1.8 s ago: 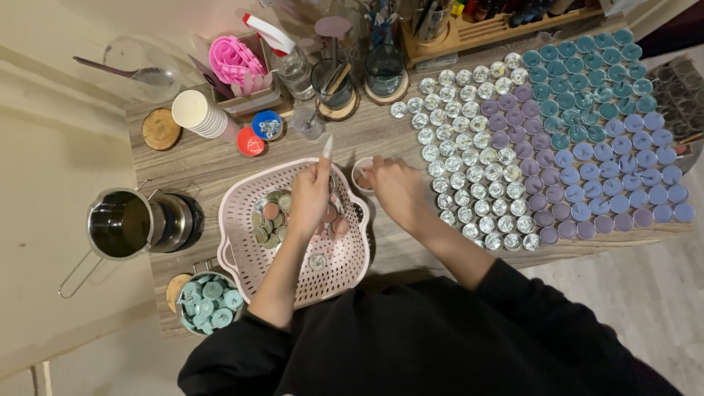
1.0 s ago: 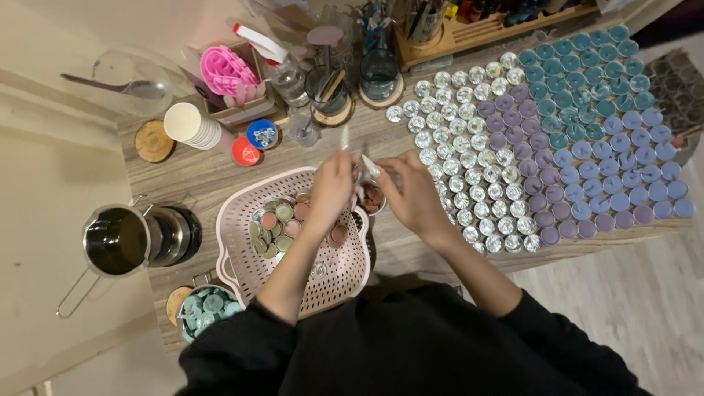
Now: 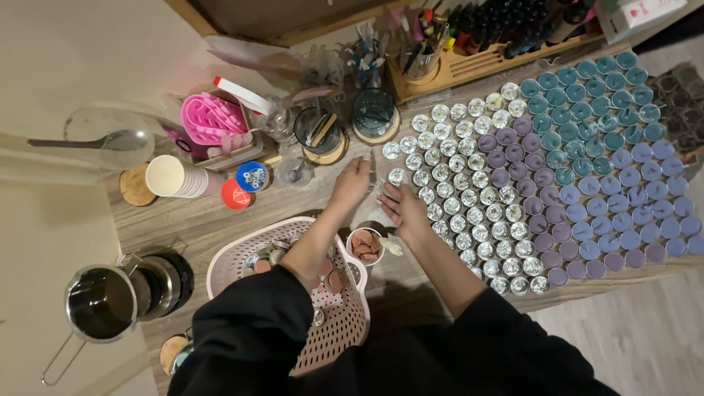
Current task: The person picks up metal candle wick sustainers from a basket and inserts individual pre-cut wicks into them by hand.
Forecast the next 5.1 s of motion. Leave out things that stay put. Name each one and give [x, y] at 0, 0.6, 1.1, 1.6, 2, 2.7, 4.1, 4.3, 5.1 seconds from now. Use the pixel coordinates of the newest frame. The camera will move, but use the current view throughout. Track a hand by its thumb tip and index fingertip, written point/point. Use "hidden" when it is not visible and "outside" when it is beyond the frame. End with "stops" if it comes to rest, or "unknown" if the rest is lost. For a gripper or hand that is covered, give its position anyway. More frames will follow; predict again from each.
small gold spoon with cream handle: [388, 244] [388, 244] [388, 244] [374, 246] [375, 250] [383, 250] [395, 269] [394, 265] [390, 272]
small aluminium tealight tin: hidden hidden hidden hidden hidden [284, 284] [350, 266] [369, 265] [378, 270]
left hand: [363, 160]/[362, 160] [379, 157]/[374, 154] [367, 168]/[358, 157] [291, 303]/[274, 289] [313, 287]/[291, 278] [296, 280]/[281, 274] [333, 261]/[356, 252] [354, 259]/[375, 256] [367, 261]/[384, 255]
right hand: [403, 184]/[395, 184] [411, 184]/[401, 182] [410, 193]/[409, 187] [370, 266]/[363, 243] [377, 276]/[365, 257] [386, 271]/[390, 263] [400, 302]/[401, 288] [396, 306]/[398, 293] [397, 307]/[392, 300]

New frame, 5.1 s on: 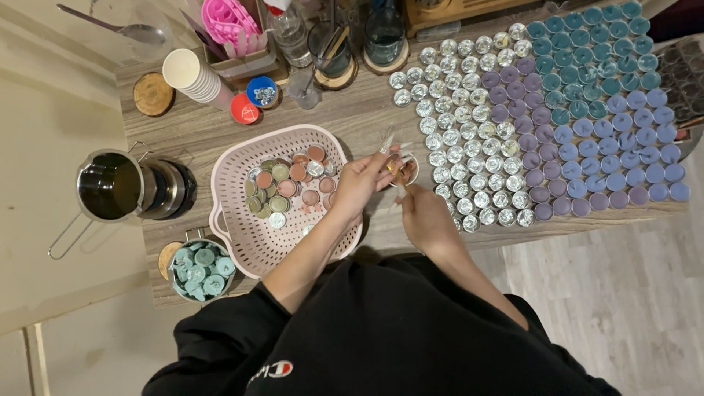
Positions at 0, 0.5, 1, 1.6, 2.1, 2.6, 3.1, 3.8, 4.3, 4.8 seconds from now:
small gold spoon with cream handle: [400, 179] [402, 180] [411, 180] [420, 175] [420, 181] [418, 172] [423, 171] [422, 178] [401, 166] [395, 163]
small aluminium tealight tin: [392, 164] [397, 165] [404, 165] [398, 163] [405, 166] [401, 164] [398, 158] [397, 153] [371, 162] [337, 169]
left hand: [383, 151]/[399, 152] [393, 153]/[406, 160] [406, 151]/[399, 156] [400, 139]/[393, 155] [404, 147]/[400, 159] [407, 143]/[400, 144] [399, 131]/[392, 139] [395, 132]/[388, 139] [358, 137]/[370, 167] [331, 144]/[338, 172]
right hand: [408, 195]/[402, 193] [412, 186]/[403, 195] [421, 187]/[418, 190] [434, 186]/[428, 181] [425, 186]/[416, 190] [435, 182]/[430, 173] [438, 180]/[437, 171] [435, 187]/[437, 176] [404, 175]/[409, 154] [396, 161]/[400, 157]

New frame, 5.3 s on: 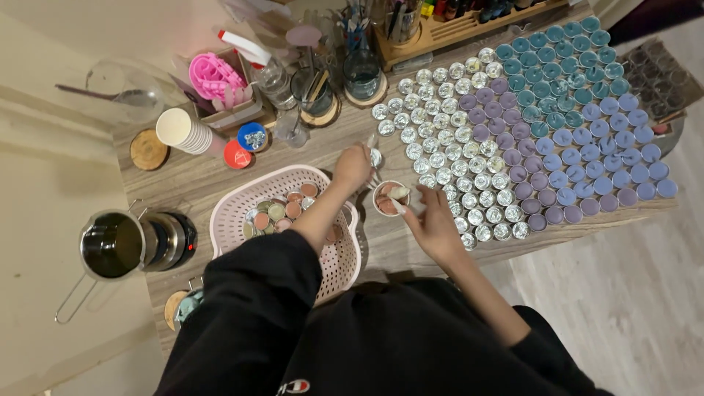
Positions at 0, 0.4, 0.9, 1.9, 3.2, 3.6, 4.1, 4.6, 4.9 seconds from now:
small gold spoon with cream handle: [397, 194] [402, 194] [401, 195] [394, 196] [409, 199] [410, 203] [410, 213] [390, 219] [390, 213]
small aluminium tealight tin: [374, 158] [384, 154] [391, 148] stops
small aluminium tealight tin: hidden hidden hidden [328, 235] [327, 245] [324, 248] [334, 211] [360, 194] [371, 198]
left hand: [366, 147]/[366, 159] [385, 150]/[367, 145] [369, 141]/[379, 156] [289, 176]/[281, 174] [331, 261]/[326, 247] [323, 252]/[310, 243] [318, 201]/[337, 210] [349, 182]/[355, 192] [360, 186]/[380, 182]
right hand: [402, 211]/[419, 188] [416, 221]/[426, 207] [409, 219]/[420, 210] [393, 217]/[401, 177] [402, 198]/[409, 191] [415, 209]/[416, 198] [428, 216]/[420, 224] [395, 232]/[393, 230] [395, 231]/[397, 222]

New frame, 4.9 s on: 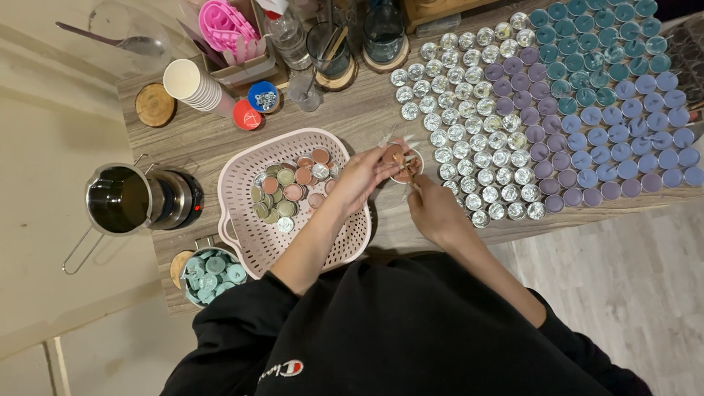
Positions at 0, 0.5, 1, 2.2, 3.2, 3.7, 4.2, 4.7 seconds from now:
small gold spoon with cream handle: [409, 174] [412, 172] [414, 174] [431, 167] [422, 172] [427, 172] [435, 174] [430, 168]
small aluminium tealight tin: [393, 155] [399, 154] [403, 154] [410, 155] [415, 159] [414, 158] [406, 152] [408, 155]
left hand: [381, 143]/[401, 142] [388, 147]/[404, 145] [396, 146]/[409, 146] [412, 136]/[406, 138] [415, 136]/[415, 152] [413, 133]/[425, 158] [400, 123]/[397, 137] [404, 135]/[401, 146]
right hand: [414, 192]/[415, 184] [419, 182]/[420, 187] [421, 183]/[419, 186] [436, 177]/[433, 176] [425, 177]/[413, 187] [431, 181]/[422, 185] [443, 182]/[442, 173] [434, 178]/[436, 165]

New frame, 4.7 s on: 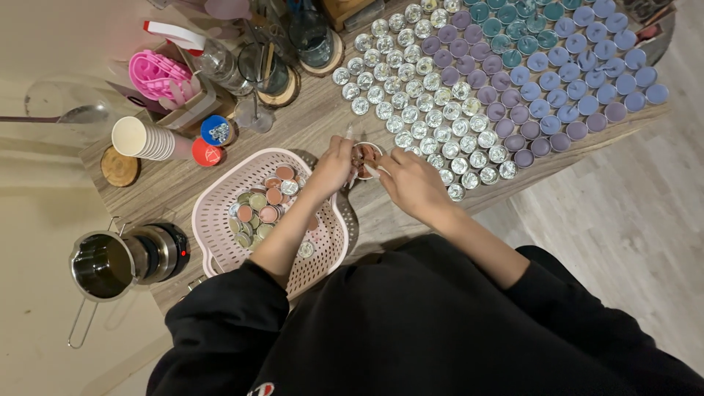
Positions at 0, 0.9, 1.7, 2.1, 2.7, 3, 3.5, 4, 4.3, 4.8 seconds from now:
small aluminium tealight tin: [355, 157] [357, 158] [326, 156] [313, 169] [320, 178] [343, 162] [358, 122] [367, 133] [372, 126] [364, 122]
left hand: [348, 138]/[352, 148] [354, 143]/[346, 142] [314, 140]/[338, 149] [300, 159]/[324, 149] [301, 156]/[327, 182] [330, 132]/[342, 152] [311, 117]/[339, 142] [277, 151]/[291, 154] [266, 162]/[282, 163] [261, 186]/[270, 189]
right hand: [381, 175]/[380, 162] [383, 177]/[381, 166] [395, 178]/[394, 168] [383, 175]/[390, 182] [356, 157]/[366, 145] [356, 158]/[355, 159] [375, 134]/[372, 145] [374, 135]/[369, 146] [380, 128]/[371, 143] [380, 130]/[371, 138]

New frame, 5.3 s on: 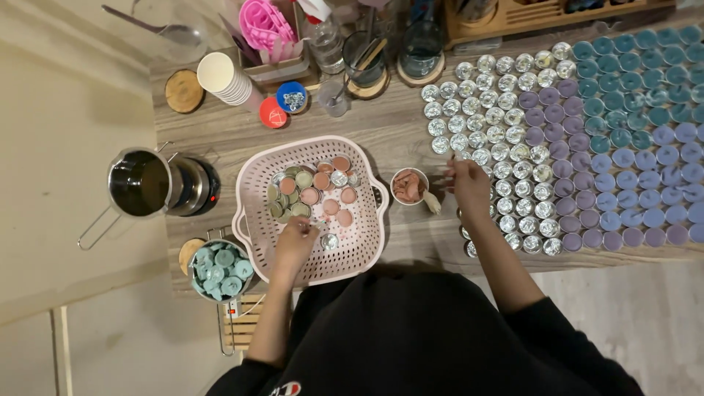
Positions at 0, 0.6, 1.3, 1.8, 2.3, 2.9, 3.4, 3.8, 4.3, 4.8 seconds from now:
small gold spoon with cream handle: [429, 199] [429, 199] [428, 198] [434, 204] [429, 204] [436, 205] [429, 210] [427, 206] [414, 212] [413, 210]
tealight tin with pink wax: [344, 218] [344, 218] [344, 218] [336, 222] [337, 218] [341, 211] [330, 207] [367, 191] [402, 192] [402, 192]
left hand: [314, 228]/[305, 222] [323, 222]/[308, 210] [344, 232]/[336, 208] [343, 233]/[331, 212] [340, 223]/[320, 221] [343, 219]/[324, 216] [322, 215]/[331, 211] [347, 186]/[371, 180] [387, 187]/[406, 183] [393, 186]/[408, 183]
right hand: [459, 164]/[449, 167] [457, 174]/[450, 178] [426, 207]/[428, 187] [433, 213]/[432, 196] [430, 214]/[435, 204] [434, 213]/[443, 206] [431, 223]/[436, 208] [428, 227]/[428, 223] [421, 226]/[422, 226] [420, 225]/[419, 223]

